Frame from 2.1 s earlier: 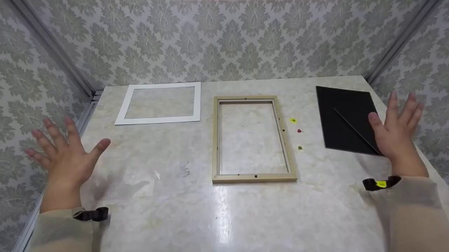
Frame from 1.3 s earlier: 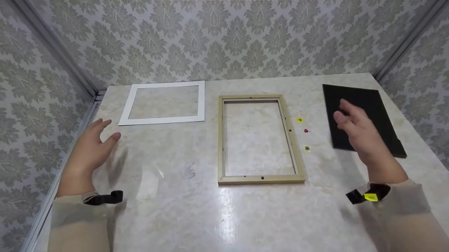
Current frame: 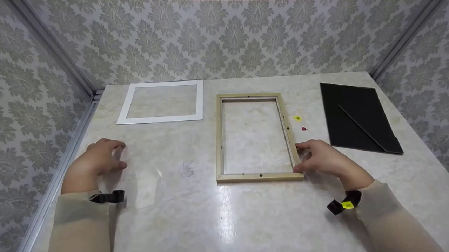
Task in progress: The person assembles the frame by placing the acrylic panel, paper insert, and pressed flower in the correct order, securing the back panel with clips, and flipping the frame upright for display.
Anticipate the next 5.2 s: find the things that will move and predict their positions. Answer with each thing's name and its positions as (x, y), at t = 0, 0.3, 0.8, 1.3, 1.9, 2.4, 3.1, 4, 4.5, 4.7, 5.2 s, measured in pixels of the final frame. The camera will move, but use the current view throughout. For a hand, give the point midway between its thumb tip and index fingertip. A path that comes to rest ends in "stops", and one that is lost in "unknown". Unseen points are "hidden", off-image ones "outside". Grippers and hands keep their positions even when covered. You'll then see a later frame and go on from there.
clear acrylic panel: (153, 175) (153, 175) (152, 174) (136, 152) (146, 115) (177, 100) (229, 123) (258, 131) stops
left hand: (120, 154) (120, 160) (116, 165) (94, 147) (97, 130) (139, 122) (186, 132) (220, 142) (221, 146) stops

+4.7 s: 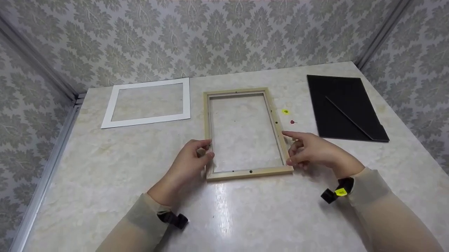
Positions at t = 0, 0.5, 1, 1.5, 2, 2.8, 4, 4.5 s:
white paper mat insert: (148, 102) (148, 102) (148, 102) (148, 102) (149, 102) (147, 99) (172, 90) (213, 120)
wooden picture frame: (244, 132) (244, 132) (244, 132) (244, 132) (243, 132) (243, 132) (236, 136) (233, 140)
left hand: (209, 146) (208, 147) (205, 142) (128, 111) (100, 116) (105, 113) (110, 93) (155, 98)
right hand: (280, 146) (280, 146) (278, 145) (277, 145) (277, 144) (277, 144) (271, 149) (268, 151)

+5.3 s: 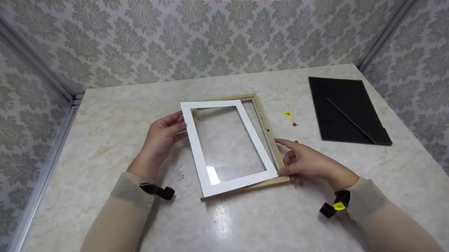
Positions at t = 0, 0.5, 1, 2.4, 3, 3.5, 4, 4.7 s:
white paper mat insert: (227, 144) (235, 139) stops
left hand: (181, 116) (195, 127) (196, 133) stops
right hand: (272, 154) (271, 155) (272, 155) (295, 139) (295, 143) (294, 141) (290, 140) (290, 139)

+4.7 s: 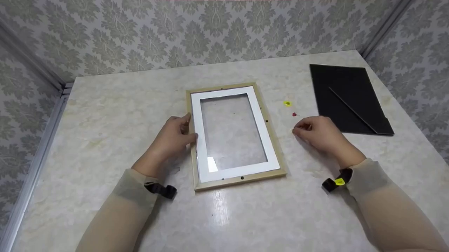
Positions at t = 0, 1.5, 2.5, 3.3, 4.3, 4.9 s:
white pressed flower: (293, 131) (245, 115) (238, 111) stops
red pressed flower: (295, 114) hidden hidden (295, 115) (288, 111) (247, 123)
right hand: (289, 130) (243, 114) (260, 98) (294, 115) (287, 112) (248, 124)

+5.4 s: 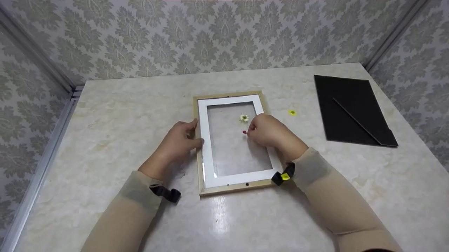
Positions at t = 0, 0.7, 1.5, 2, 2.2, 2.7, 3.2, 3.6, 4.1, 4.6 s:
yellow pressed flower: (293, 112) (292, 112) (291, 112) (292, 112) (292, 112) (292, 113) (292, 112) (291, 111) (270, 106) (225, 112)
right hand: (247, 135) (270, 104) (289, 111) (289, 114) (288, 114) (289, 114) (288, 113) (288, 112) (266, 107) (224, 113)

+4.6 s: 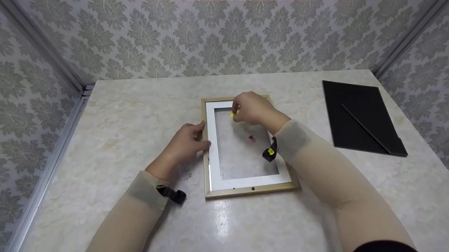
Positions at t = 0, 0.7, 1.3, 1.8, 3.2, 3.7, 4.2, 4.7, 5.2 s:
yellow pressed flower: (232, 115) (228, 124) stops
right hand: (231, 116) (238, 113) (291, 96) (300, 108) stops

